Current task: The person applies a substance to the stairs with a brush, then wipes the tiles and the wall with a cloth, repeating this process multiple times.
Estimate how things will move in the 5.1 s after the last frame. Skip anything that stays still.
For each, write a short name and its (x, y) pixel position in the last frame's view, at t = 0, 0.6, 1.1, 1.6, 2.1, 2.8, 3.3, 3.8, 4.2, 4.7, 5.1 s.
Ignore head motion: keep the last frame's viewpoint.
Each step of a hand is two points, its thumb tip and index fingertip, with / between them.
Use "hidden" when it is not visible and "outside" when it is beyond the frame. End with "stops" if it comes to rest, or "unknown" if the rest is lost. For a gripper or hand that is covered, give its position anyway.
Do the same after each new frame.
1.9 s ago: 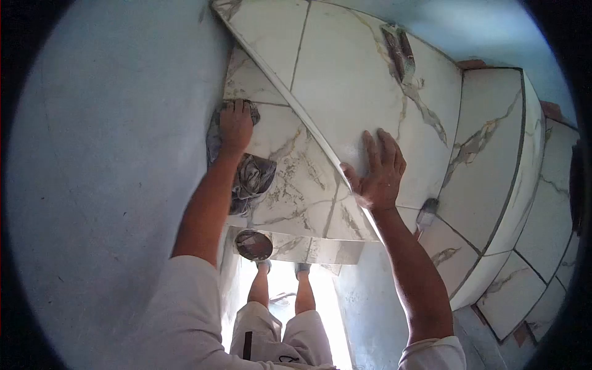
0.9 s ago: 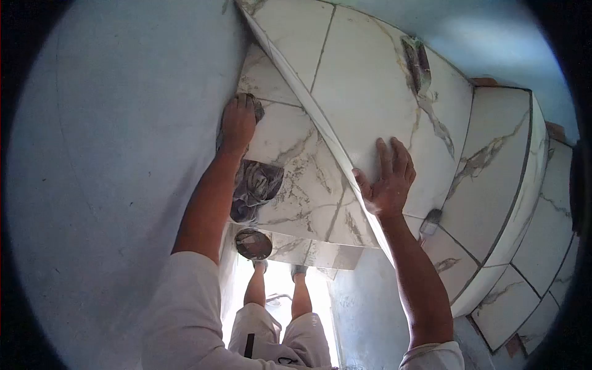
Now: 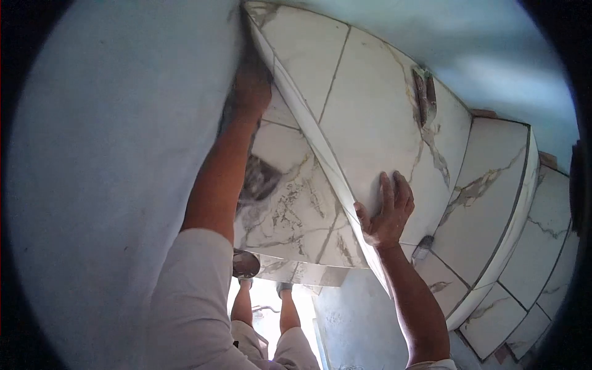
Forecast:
dark gray cloth rag: (257, 176) (267, 217) (300, 241) (333, 253) (294, 272) (286, 267) (312, 263) (289, 267) (311, 261) stops
left hand: (263, 77)/(261, 60) (327, 191)/(325, 172) (325, 182)/(324, 170) (333, 251)/(337, 242) (325, 264)/(327, 255) (313, 266)/(316, 256) (310, 269)/(314, 261) (317, 259)/(319, 250) (290, 230)/(292, 219) (268, 225)/(262, 209) (268, 225)/(262, 208)
right hand: (357, 200)/(387, 173) (354, 201)/(385, 173) (357, 200)/(388, 176) (358, 203)/(389, 180) (336, 270)/(349, 265) (328, 250)/(329, 251) (324, 257)/(324, 258) (330, 246)/(330, 246) (335, 244)/(340, 239) (324, 228)/(335, 217) (327, 229)/(336, 218)

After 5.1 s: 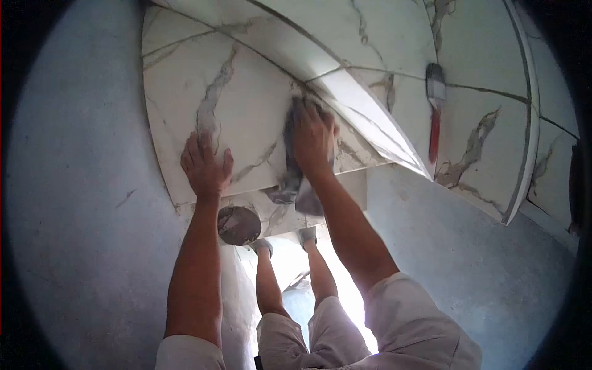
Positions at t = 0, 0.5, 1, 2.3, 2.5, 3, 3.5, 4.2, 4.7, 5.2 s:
dark gray cloth rag: (296, 171) (294, 164) (295, 170) (300, 108) (344, 155) (309, 126) (348, 163) (346, 186) (340, 182) (358, 183)
right hand: (298, 117)/(301, 97) (298, 108)/(300, 98) (302, 110)/(305, 94) (236, 82)/(241, 55) (301, 119)/(307, 93) (266, 90)/(265, 72) (316, 124)/(322, 111) (375, 179)/(381, 167) (358, 157)/(361, 153) (346, 142)/(348, 137)

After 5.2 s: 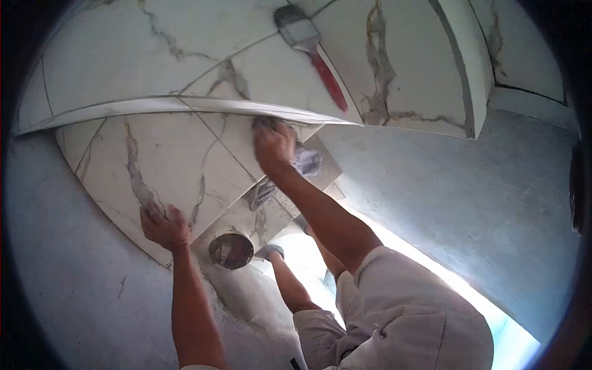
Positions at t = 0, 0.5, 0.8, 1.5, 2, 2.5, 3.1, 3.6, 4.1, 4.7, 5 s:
dark gray cloth rag: (302, 163) (283, 186) (305, 159) (291, 162) (302, 161) (212, 150) (220, 139) (146, 167) (156, 189) (202, 230) (187, 245)
left hand: (169, 205)/(148, 199) (168, 205)/(148, 200) (168, 206)/(147, 201) (168, 205)/(147, 199) (170, 207)/(147, 198) (171, 206)/(147, 200) (169, 208)/(146, 201) (169, 207)/(145, 202) (165, 238)/(157, 240) (219, 298)/(212, 299) (229, 293)/(222, 295)
right hand: (268, 132)/(268, 125) (260, 133)/(256, 128) (334, 141)/(333, 135) (303, 139)/(299, 130) (329, 141)/(326, 130) (162, 134)/(154, 124) (232, 148)/(208, 136) (74, 143)/(61, 139) (117, 219)/(104, 218) (183, 197)/(164, 192) (174, 261)/(158, 267)

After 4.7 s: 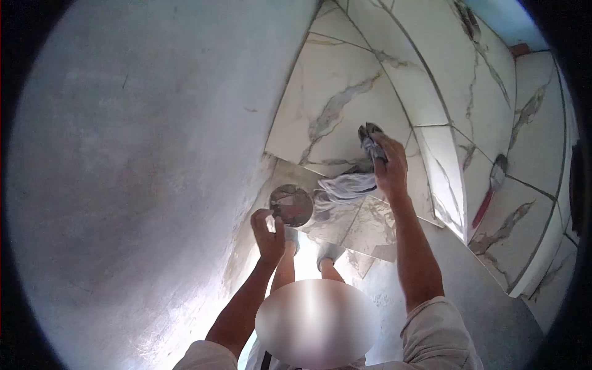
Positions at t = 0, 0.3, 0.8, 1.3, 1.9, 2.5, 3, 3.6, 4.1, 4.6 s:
dark gray cloth rag: (353, 178) (305, 167) (310, 167) (384, 214) (372, 216) (375, 206) (373, 206) (369, 208) (371, 202) (365, 222)
left hand: (278, 216)/(271, 210) (278, 223)/(272, 218) (274, 239)/(269, 234) (288, 207)/(283, 201) (334, 140)/(323, 123) stops
right hand: (375, 152)/(374, 135) (280, 159)/(268, 145) (278, 167)/(269, 152) (406, 211)/(408, 198) (381, 219)/(384, 206) (391, 194)/(394, 184) (389, 200)/(390, 189) (382, 201)/(386, 195) (383, 191)/(388, 183) (376, 241)/(378, 230)

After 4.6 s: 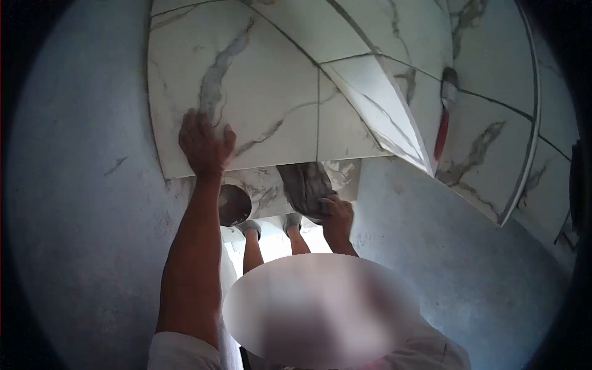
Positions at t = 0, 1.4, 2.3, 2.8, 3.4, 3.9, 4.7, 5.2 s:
dark gray cloth rag: (307, 190) (296, 150) (210, 120) (228, 63) (223, 36) (207, 56) (215, 31) (221, 43)
left hand: (226, 124)/(204, 112) (224, 124)/(201, 110) (137, 50)/(157, 44) outside outside outside outside outside
right hand: (329, 204)/(325, 193) (296, 102)/(303, 97) outside outside outside outside outside outside

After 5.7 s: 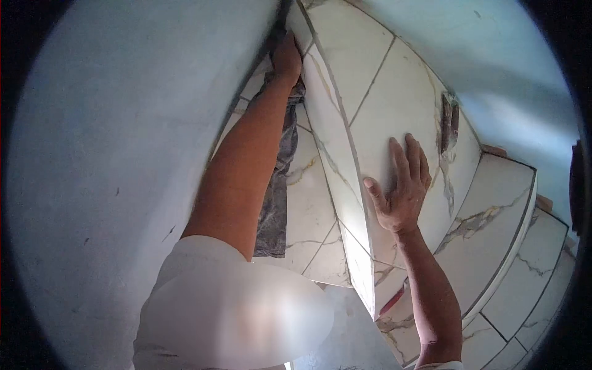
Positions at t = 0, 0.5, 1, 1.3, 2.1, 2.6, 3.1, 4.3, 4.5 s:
dark gray cloth rag: (282, 166) (272, 190) (300, 268) (300, 223) (315, 228) (326, 251) (335, 253) (340, 271) (322, 286)
left hand: (292, 31)/(294, 32) (302, 39)/(305, 42) (344, 233)/(339, 216) (327, 176)/(335, 159) (322, 157)/(328, 147) (335, 196)/(325, 180) (338, 215)/(333, 198) (343, 240)/(338, 224) (346, 263)/(343, 248)

